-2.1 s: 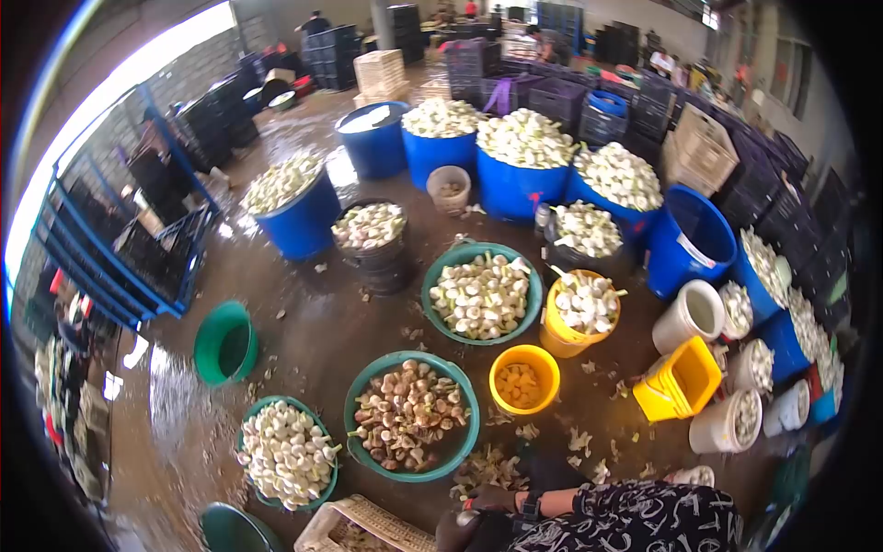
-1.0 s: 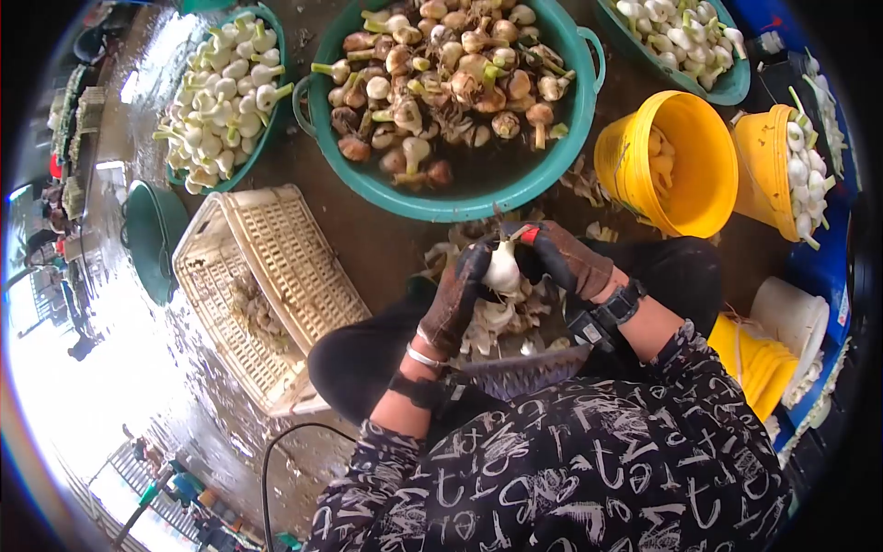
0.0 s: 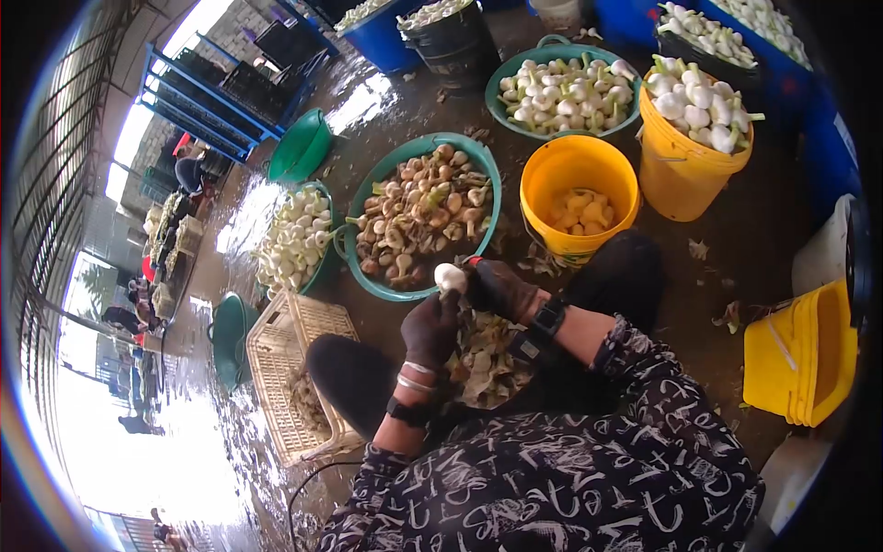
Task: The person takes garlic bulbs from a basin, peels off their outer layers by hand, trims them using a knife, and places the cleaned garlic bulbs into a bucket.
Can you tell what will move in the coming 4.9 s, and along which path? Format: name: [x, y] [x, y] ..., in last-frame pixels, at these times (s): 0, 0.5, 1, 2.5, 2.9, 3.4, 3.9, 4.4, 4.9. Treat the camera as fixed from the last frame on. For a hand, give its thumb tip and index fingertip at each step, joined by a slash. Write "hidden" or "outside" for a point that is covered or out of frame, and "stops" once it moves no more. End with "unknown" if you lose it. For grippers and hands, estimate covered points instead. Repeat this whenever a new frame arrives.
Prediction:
small knife with red handle: [472, 262] [490, 257] hidden [474, 287] [458, 302] [462, 296] [461, 282] [462, 292] [455, 328]
white garlic bulb: [450, 277] [475, 281] [545, 169] hidden hidden hidden hidden hidden hidden
pink-streaked garlic bulb: hidden hidden hidden [439, 300] [443, 308] [445, 302] [446, 294] [454, 306] [448, 319]
left hand: [455, 294]/[451, 303] [475, 346]/[462, 356] [430, 276]/[415, 268] [441, 305]/[443, 300] [446, 320]/[434, 294] [448, 314]/[437, 289] [456, 308]/[440, 286] [448, 323]/[448, 303] [434, 314]/[440, 312]
right hand: [461, 289]/[458, 274] [480, 291]/[472, 276] [516, 203]/[485, 215] [460, 288]/[458, 289] [450, 296]/[457, 305] [454, 294]/[459, 299] [443, 288]/[441, 295] [454, 302]/[447, 305] [443, 327]/[441, 307]

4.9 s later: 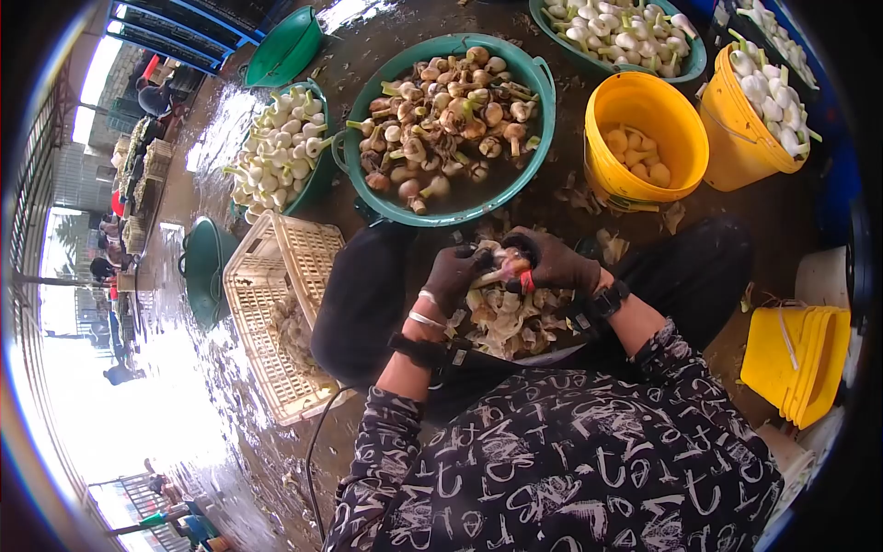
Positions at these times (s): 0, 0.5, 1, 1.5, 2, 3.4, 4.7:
small knife with red handle: [524, 279] [553, 219] [537, 238] [537, 232] [544, 220] [540, 225] [551, 220]
pink-streaked garlic bulb: [510, 264] [526, 223] [519, 243] [521, 245] [524, 244] [527, 250] [521, 230]
left hand: [489, 256]/[494, 252] [516, 288]/[512, 277] [510, 262]/[506, 253] [516, 262]/[504, 238] [531, 318]/[522, 310] [525, 298]/[516, 297] [489, 257]/[481, 265]
right hand: [511, 277]/[505, 248] [539, 218]/[527, 224] [522, 231]/[515, 234] [527, 224]/[510, 243] [531, 220]/[529, 235] [528, 227]/[536, 237] [537, 218]/[530, 214]

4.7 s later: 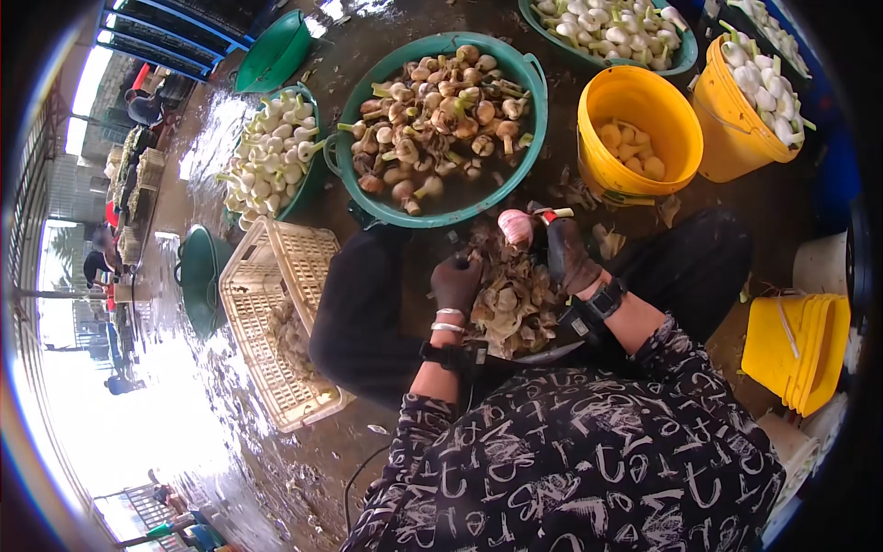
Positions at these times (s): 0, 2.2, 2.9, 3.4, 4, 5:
small knife with red handle: [546, 217] [560, 191] [535, 203] [515, 252] [534, 255] [561, 218]
pink-streaked garlic bulb: [516, 228] [538, 222] [626, 129] stops
small white garlic bulb: [433, 185] [433, 185] [509, 214] [501, 261] [508, 261] [537, 234]
left hand: [485, 256]/[477, 264] [446, 203]/[422, 194] [517, 229]/[504, 197] [520, 276]/[499, 248] [518, 281]/[503, 257] [485, 317]/[489, 311]
right hand: [533, 215]/[525, 212] [551, 189]/[531, 204] [523, 200]/[509, 206] [506, 249]/[514, 247] [527, 256]/[512, 262] [545, 218]/[534, 215]

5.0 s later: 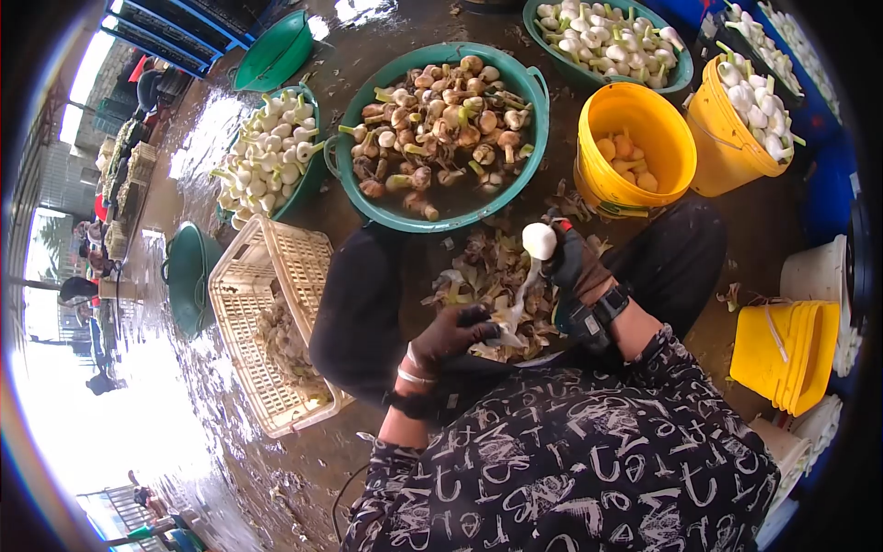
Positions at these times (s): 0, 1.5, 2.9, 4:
small knife with red handle: [563, 225] [523, 245] [521, 262] [557, 219]
large garlic bulb with stem: [417, 204] [495, 256] [496, 259] [531, 231]
left hand: [492, 320]/[493, 314] [513, 274]/[490, 238] [497, 271]/[488, 257] [496, 262]/[483, 241]
right hand: [548, 225]/[537, 222] [515, 241]/[522, 243] [510, 262]/[500, 251] [544, 221]/[531, 216]

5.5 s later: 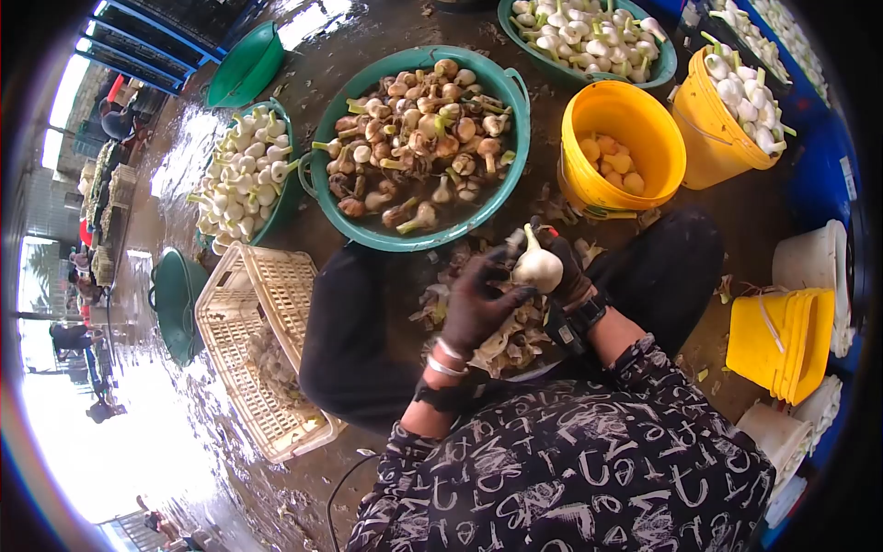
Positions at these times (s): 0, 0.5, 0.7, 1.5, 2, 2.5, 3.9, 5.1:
small knife with red handle: [550, 232] [533, 245] [535, 250] [547, 235] [540, 241] hidden [509, 304] [519, 291]
large garlic bulb with stem: [537, 268] [517, 266] [517, 269] [523, 260] [517, 268] [599, 180] [634, 151] [634, 151]
garlic bulb with green stem: [424, 215] [424, 215] [424, 215] [424, 215] [424, 215] hidden [494, 301] [514, 314]
left hand: [523, 288]/[507, 257] [515, 290]/[504, 271] [515, 294]/[506, 281] [441, 241]/[420, 235] [513, 252]/[507, 236] [436, 221]/[424, 222] [515, 310]/[498, 286] [506, 329]/[506, 306]
right hand: [538, 237]/[525, 242] [525, 251]/[506, 252] [526, 250]/[512, 247] [527, 239]/[510, 243] [528, 238]/[517, 248] [616, 188]/[583, 178] [495, 297]/[509, 293] [505, 304]/[506, 293]

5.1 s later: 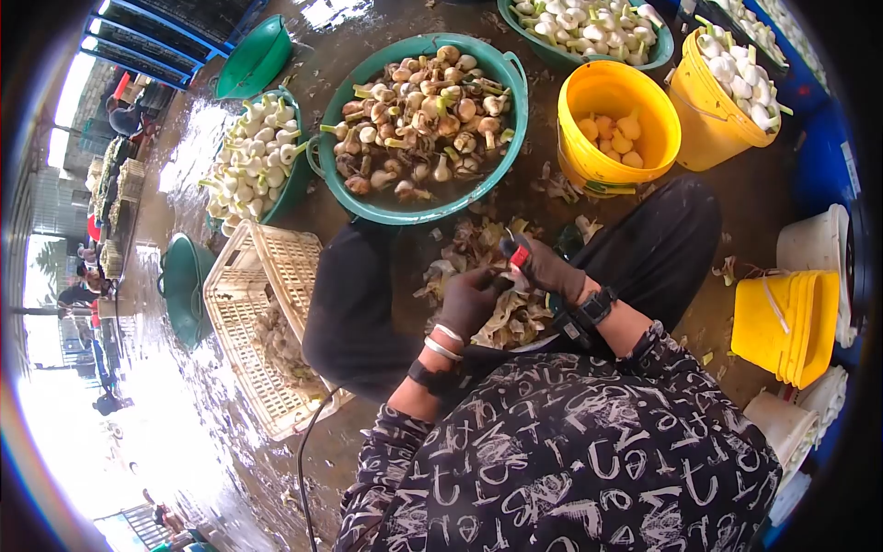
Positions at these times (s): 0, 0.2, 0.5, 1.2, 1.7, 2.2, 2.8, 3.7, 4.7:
small knife with red handle: [517, 257] [518, 262] [503, 279] [535, 223] [539, 219] [527, 231] [529, 227] [534, 220] [523, 257]
garlic bulb with green stem: [512, 277] [496, 266] [489, 263] [517, 242] [526, 242] [519, 254] [627, 122] hidden hidden
garlic bulb with green stem: [406, 189] [406, 189] [406, 189] [406, 189] [406, 189] [406, 189] [431, 200] [491, 226] [496, 247]
left hand: [505, 293]/[504, 270] [485, 280]/[481, 260] [466, 259]/[473, 253] [496, 268]/[483, 233] [506, 293]/[504, 286] [524, 292]/[522, 293] [425, 202]/[413, 177] [506, 238]/[497, 217] [487, 269]/[486, 249]
right hand: [503, 269]/[505, 259] [497, 255]/[498, 219] [496, 270]/[485, 254] [530, 216]/[514, 225] [533, 211]/[522, 225] [521, 231]/[513, 242] [618, 144]/[565, 140] [525, 213]/[510, 223] [506, 253]/[492, 230]

